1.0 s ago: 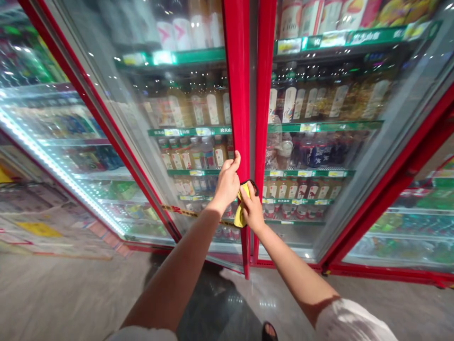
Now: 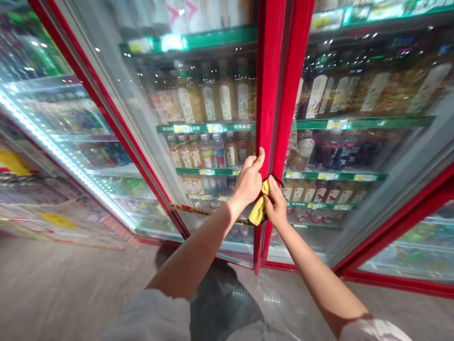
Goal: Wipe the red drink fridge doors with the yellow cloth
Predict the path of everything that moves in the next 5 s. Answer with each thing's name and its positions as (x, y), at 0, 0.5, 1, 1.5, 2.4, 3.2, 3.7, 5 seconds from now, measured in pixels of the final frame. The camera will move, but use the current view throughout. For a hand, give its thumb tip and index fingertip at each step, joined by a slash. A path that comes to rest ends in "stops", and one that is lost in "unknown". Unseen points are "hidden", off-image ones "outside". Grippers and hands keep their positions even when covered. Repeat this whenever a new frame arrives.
yellow cloth with black trim: (262, 201) (268, 191) (272, 168) (243, 100) (236, 97) outside (234, 16) outside
left hand: (255, 173)/(264, 147) (253, 170)/(266, 154) (246, 162)/(262, 152) (220, 123)/(227, 91) (219, 113)/(215, 80) (199, 49)/(195, 10) (189, 28)/outside (191, 32)/outside
right hand: (265, 198)/(268, 181) (269, 191)/(259, 175) (277, 164)/(268, 147) (243, 84)/(232, 75) (231, 89)/(219, 64) outside outside outside

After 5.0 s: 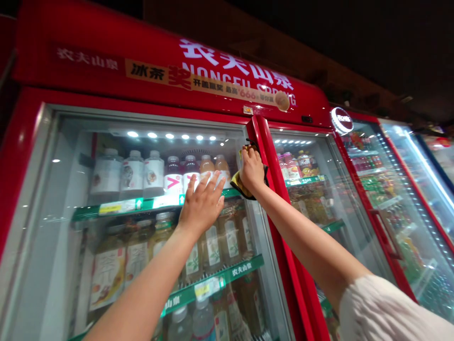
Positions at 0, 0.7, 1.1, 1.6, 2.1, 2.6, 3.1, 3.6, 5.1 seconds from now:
yellow cloth with black trim: (248, 172) (234, 161) (238, 168) (242, 157) (242, 163) (234, 168) (225, 175) (210, 173) (173, 184)
left hand: (222, 197)/(228, 178) (221, 197)/(223, 179) (219, 198)/(223, 178) (221, 197)/(224, 180) (220, 196)/(222, 178) (194, 204)/(199, 183) (178, 197)/(181, 177) (176, 198)/(178, 177) (121, 227)/(127, 202)
right hand: (246, 158)/(241, 146) (227, 146)/(222, 138) (231, 157)/(235, 141) (242, 146)/(236, 133) (238, 151)/(235, 139) (231, 157)/(222, 147) (215, 164)/(205, 155) (199, 161)/(189, 152) (159, 169)/(149, 158)

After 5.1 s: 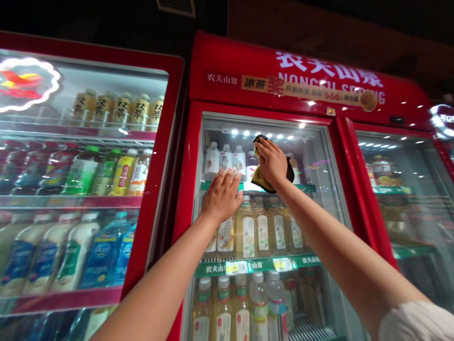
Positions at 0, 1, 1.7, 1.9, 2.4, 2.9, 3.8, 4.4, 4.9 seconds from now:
yellow cloth with black trim: (269, 166) (260, 170) (252, 176) (232, 168) (222, 168) (217, 178) (208, 192) (223, 208) (230, 216)
left hand: (240, 190)/(242, 173) (211, 202)/(222, 185) (210, 202)/(221, 187) (208, 201)/(213, 182) (202, 199)/(203, 179) (193, 209)/(195, 188) (187, 229)/(190, 210) (185, 215)/(190, 196) (203, 195)/(208, 175)
right hand: (262, 153)/(253, 144) (246, 160)/(236, 153) (236, 168)/(224, 160) (217, 155)/(208, 146) (209, 156)/(199, 151) (200, 166)/(187, 160) (185, 183)/(176, 182) (211, 193)/(201, 178) (220, 201)/(212, 185)

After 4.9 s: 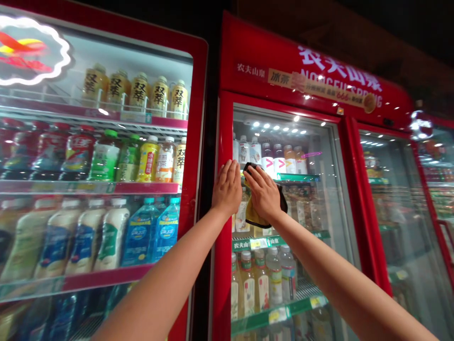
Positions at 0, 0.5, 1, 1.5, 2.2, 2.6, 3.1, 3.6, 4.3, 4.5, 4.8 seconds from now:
yellow cloth with black trim: (262, 198) (271, 193) (286, 189) (305, 188) (315, 177) (325, 185) (330, 181) (335, 179) (338, 192) (340, 207) (334, 187)
left hand: (237, 180)/(241, 162) (237, 183)/(241, 162) (256, 178)/(263, 163) (283, 173)/(286, 158) (283, 174)/(290, 155) (291, 174)/(299, 159) (314, 177)/(317, 164) (311, 179)/(319, 162) stops
right hand: (252, 185)/(243, 171) (264, 180)/(256, 166) (278, 178)/(268, 165) (297, 178)/(288, 164) (307, 166)/(300, 154) (318, 174)/(310, 162) (330, 170)/(325, 158) (339, 168)/(335, 155) (340, 180)/(340, 167) (338, 194)/(338, 181) (331, 174)/(329, 164)

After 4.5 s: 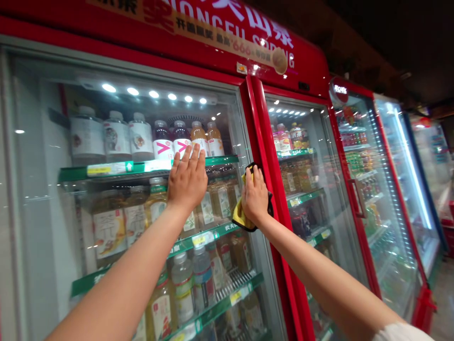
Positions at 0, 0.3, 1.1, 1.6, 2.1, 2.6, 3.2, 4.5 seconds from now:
yellow cloth with black trim: (249, 200) (240, 176) (245, 191) (236, 202) (213, 216) (177, 220) (158, 246) (79, 259)
left hand: (204, 172)/(206, 149) (203, 174)/(207, 148) (202, 177)/(206, 153) (157, 211)/(160, 179) (150, 217)/(154, 188) (95, 239)/(104, 210) (73, 258)/(86, 227) outside
right hand: (246, 185)/(247, 168) (234, 161)/(233, 149) (233, 179)/(225, 169) (221, 191)/(209, 180) (190, 208)/(175, 198) (153, 214)/(128, 203) (137, 243)/(104, 235) (40, 261)/outside

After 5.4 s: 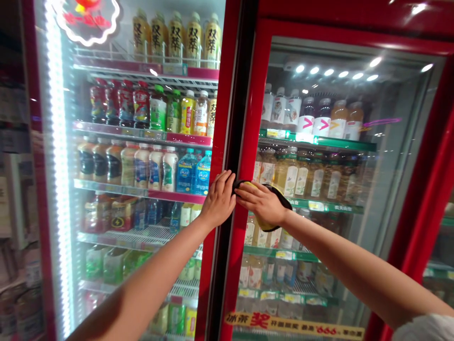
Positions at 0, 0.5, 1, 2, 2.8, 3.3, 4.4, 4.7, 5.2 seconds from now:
yellow cloth with black trim: (265, 206) (279, 209) (301, 206) (348, 203) (370, 201) (382, 205) (379, 222) (384, 246) (373, 233)
left hand: (233, 194)/(237, 173) (241, 198)/(248, 175) (264, 198)/(272, 177) (296, 197)/(313, 178) (323, 201)/(350, 184) (334, 208)/(364, 193) (340, 222)/(367, 207) (336, 223)/(362, 208) (323, 220)/(342, 203)
right hand: (246, 206)/(234, 200) (267, 202)/(257, 186) (292, 195)/(288, 177) (345, 189)/(351, 172) (364, 190)/(356, 174) (393, 193)/(398, 174) (380, 208)/(391, 193) (374, 232)/(366, 216) (358, 224)/(351, 209)

